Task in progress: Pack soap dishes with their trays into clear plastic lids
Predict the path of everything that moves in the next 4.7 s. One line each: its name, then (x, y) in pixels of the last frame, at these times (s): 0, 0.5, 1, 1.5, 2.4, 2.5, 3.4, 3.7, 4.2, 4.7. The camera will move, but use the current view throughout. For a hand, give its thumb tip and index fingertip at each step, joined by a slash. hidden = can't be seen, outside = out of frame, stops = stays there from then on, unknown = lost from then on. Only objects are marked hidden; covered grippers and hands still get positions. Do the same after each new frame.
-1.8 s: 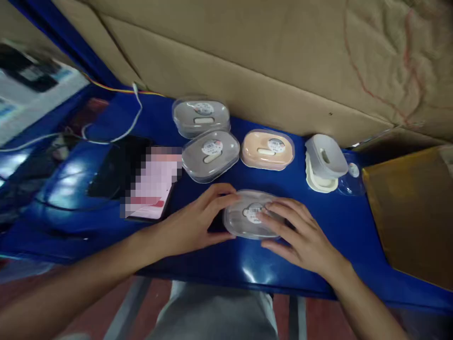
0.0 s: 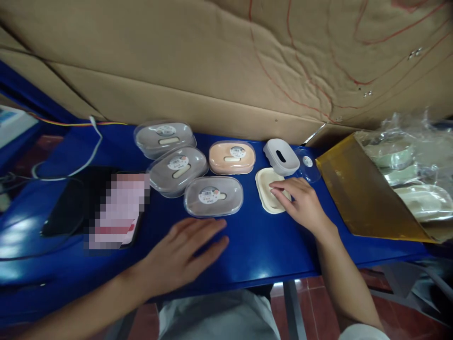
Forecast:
grey soap dish: (213, 198) (213, 198) (213, 198) (213, 198) (213, 198) (213, 198) (213, 198) (200, 199) (208, 203) (228, 191)
grey soap dish: (282, 156) (281, 166) (273, 198) (261, 210) (257, 210) (259, 210) (258, 209) (275, 183) (282, 181) (282, 181)
clear plastic lid with sticker: (212, 195) (212, 195) (212, 195) (212, 195) (212, 195) (212, 195) (212, 195) (206, 193) (216, 192) (229, 187)
clear plastic lid with sticker: (306, 164) (306, 164) (306, 164) (306, 164) (293, 168) (282, 181) (260, 206) (280, 180) (285, 176) (285, 176)
cream soap tray: (271, 190) (270, 195) (270, 221) hidden hidden hidden hidden hidden hidden hidden
left hand: (205, 245)/(225, 242) (269, 229)/(281, 218) (248, 219)/(259, 208) (246, 230)/(251, 215) (226, 226)/(241, 217) (225, 224)/(240, 215) (231, 224)/(244, 208) (216, 225)/(217, 198) (201, 230)/(195, 203) (219, 208)/(221, 188)
right hand: (273, 192)/(268, 188) (286, 179)/(281, 169) (293, 219)/(278, 202) (267, 230)/(249, 221) (291, 181)/(300, 167) (290, 199)/(288, 176) (266, 231)/(256, 200) (278, 201)/(280, 171) (236, 210)/(227, 184) (248, 205)/(234, 188)

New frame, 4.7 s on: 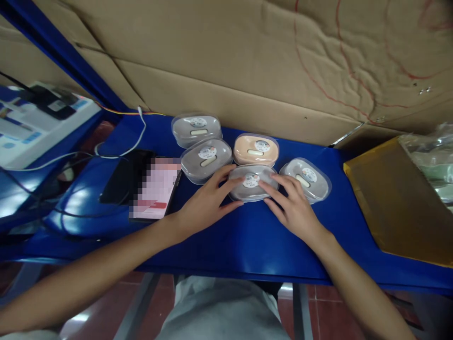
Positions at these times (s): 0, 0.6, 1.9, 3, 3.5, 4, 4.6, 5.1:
grey soap dish: (251, 184) (262, 186) (290, 187) (282, 182) (302, 225) stops
grey soap dish: (206, 161) (206, 161) (234, 176) (214, 163) (224, 198) stops
grey soap dish: (197, 130) (197, 130) (197, 130) (197, 130) (197, 130) (197, 130) (197, 130) (222, 142)
peach soap dish: (256, 151) (256, 151) (256, 151) (256, 151) (256, 151) (264, 155) (299, 156) (305, 150)
clear plastic lid with sticker: (251, 180) (262, 182) (304, 169) hidden (326, 201) stops
clear plastic lid with sticker: (207, 156) (207, 156) (229, 152) (221, 177) stops
clear plastic lid with sticker: (197, 124) (197, 124) (197, 124) (197, 124) (197, 124) (197, 122) (209, 118) hidden
clear plastic lid with sticker: (258, 146) (258, 146) (258, 146) (258, 146) (272, 141) (290, 149) hidden hidden
cream soap tray: hidden hidden hidden (241, 190) (245, 185) (243, 210) stops
left hand: (240, 200)/(244, 180) (254, 200)/(257, 184) (229, 167)/(231, 160) (220, 179)/(242, 166) (246, 206)/(256, 199) (200, 142)/(212, 133) (208, 122)/(209, 113) (216, 148)/(219, 145)
right hand: (268, 200)/(257, 182) (280, 197)/(273, 179) (297, 181)/(290, 175) (284, 166)/(274, 158) (284, 149)/(275, 142) (264, 173)/(259, 164) (300, 144)/(287, 145) (266, 169)/(266, 169)

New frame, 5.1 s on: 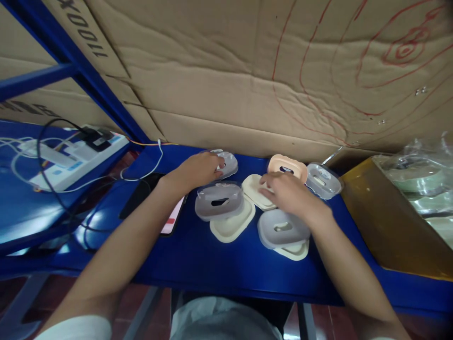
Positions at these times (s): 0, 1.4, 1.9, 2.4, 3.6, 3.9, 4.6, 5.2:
grey soap dish: (283, 229) (283, 229) (285, 233) (287, 208) (265, 192) (265, 192) (264, 195) (264, 190)
grey soap dish: (323, 180) (323, 180) (315, 186) (322, 175) (296, 163) stops
grey soap dish: (219, 202) (219, 202) (219, 202) (219, 202) (226, 201) (243, 173) (242, 167) (242, 167)
clear plastic lid with sticker: (326, 177) (338, 173) stops
clear plastic lid with sticker: (217, 190) (217, 190) (217, 190) (217, 190) (231, 189) (245, 163) (248, 158) (250, 155)
cream soap tray: (294, 249) (294, 249) (294, 249) (294, 249) (294, 231) (312, 185) (316, 185) (316, 185)
cream soap tray: (233, 221) (233, 221) (233, 221) (233, 221) (233, 221) (233, 221) (241, 215) (245, 229)
left hand: (219, 170)/(222, 168) (238, 179)/(242, 174) (270, 260)/(287, 232) (272, 220)/(273, 215) (224, 212)/(226, 189) (246, 189)/(245, 165) (250, 232)/(249, 205) (238, 252)/(254, 230)
right hand: (261, 187)/(261, 187) (335, 170)/(332, 160) (300, 190)/(303, 181) (310, 164)/(307, 164) (300, 257)/(283, 242) (310, 206)/(301, 199) (270, 215)/(265, 199) (270, 215)/(264, 206)

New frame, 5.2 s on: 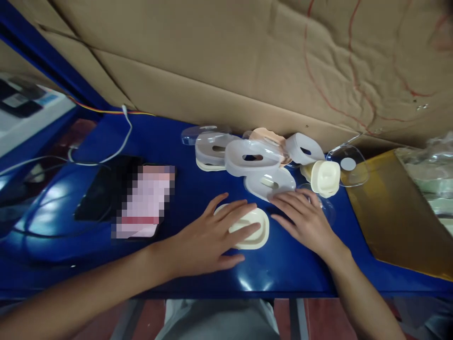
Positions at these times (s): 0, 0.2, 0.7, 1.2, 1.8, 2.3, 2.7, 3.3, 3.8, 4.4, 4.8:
grey soap dish: (270, 183) (273, 188) (272, 197) (271, 193) (257, 222) (254, 225) (255, 226) (261, 233) (259, 232) (257, 231) (258, 228)
clear plastic lid with sticker: (319, 204) (319, 204) (319, 204) (319, 204) (319, 204) (319, 204) (312, 203) (290, 224) (259, 229) (257, 229) (258, 225)
left hand: (238, 253)/(257, 231) (233, 247)/(252, 215) (240, 242)/(253, 187) (236, 245)/(248, 197) (238, 238)/(251, 215) (239, 245)/(246, 220) (234, 242)/(246, 221) (241, 252)/(249, 223) (244, 254)/(250, 220) (244, 253)/(253, 214) (243, 249)/(253, 206)
right hand: (276, 213)/(269, 202) (287, 210)/(277, 203) (289, 216)/(280, 207) (284, 217)/(277, 208) (267, 247)/(256, 242) (260, 258)/(255, 248) (305, 221)/(310, 194) (293, 249)/(288, 212) (269, 259)/(258, 232) (264, 256)/(255, 232) (261, 250)/(252, 226)

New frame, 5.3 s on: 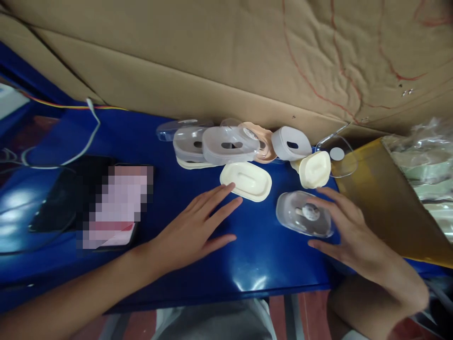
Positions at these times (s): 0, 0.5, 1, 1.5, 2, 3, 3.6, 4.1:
grey soap dish: (304, 214) (312, 221) stops
grey soap dish: (230, 145) (230, 145) (231, 134) (250, 181) (244, 208) (237, 213) (239, 214) (236, 209)
clear plastic lid with sticker: (307, 212) (322, 212) stops
clear plastic lid with sticker: (240, 129) (240, 129) (240, 129) (240, 129) (240, 129) (240, 129) (262, 154) (234, 207)
cream soap tray: (246, 181) (238, 208) (235, 220) (232, 222) (226, 219) hidden hidden hidden
left hand: (231, 234)/(241, 202) (230, 228)/(234, 217) (228, 250)/(230, 240) (217, 230)/(225, 193) (221, 229)/(218, 192) (225, 232)/(231, 205) (229, 236)/(230, 201) (228, 231)/(225, 182)
right hand: (308, 235)/(305, 204) (256, 218)/(247, 198) (233, 162)/(228, 142) (259, 205)/(261, 193) (250, 233)/(250, 225) (242, 217)/(233, 205) (264, 165)/(268, 144) (252, 226)/(242, 215)

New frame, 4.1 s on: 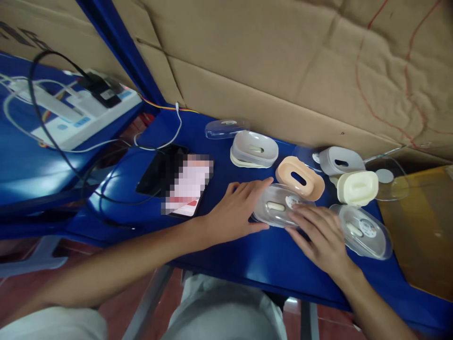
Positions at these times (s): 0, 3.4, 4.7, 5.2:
grey soap dish: (279, 207) (283, 220) (284, 234) (360, 272)
clear plastic lid with sticker: (286, 203) (286, 218) (286, 232) (362, 268)
left hand: (267, 225)/(274, 181) (263, 236)/(281, 200) (256, 238)/(273, 226) (329, 269)/(348, 249)
right hand: (291, 226)/(289, 212) (320, 207)/(308, 191) (352, 205)/(336, 190) (357, 275)/(357, 258)

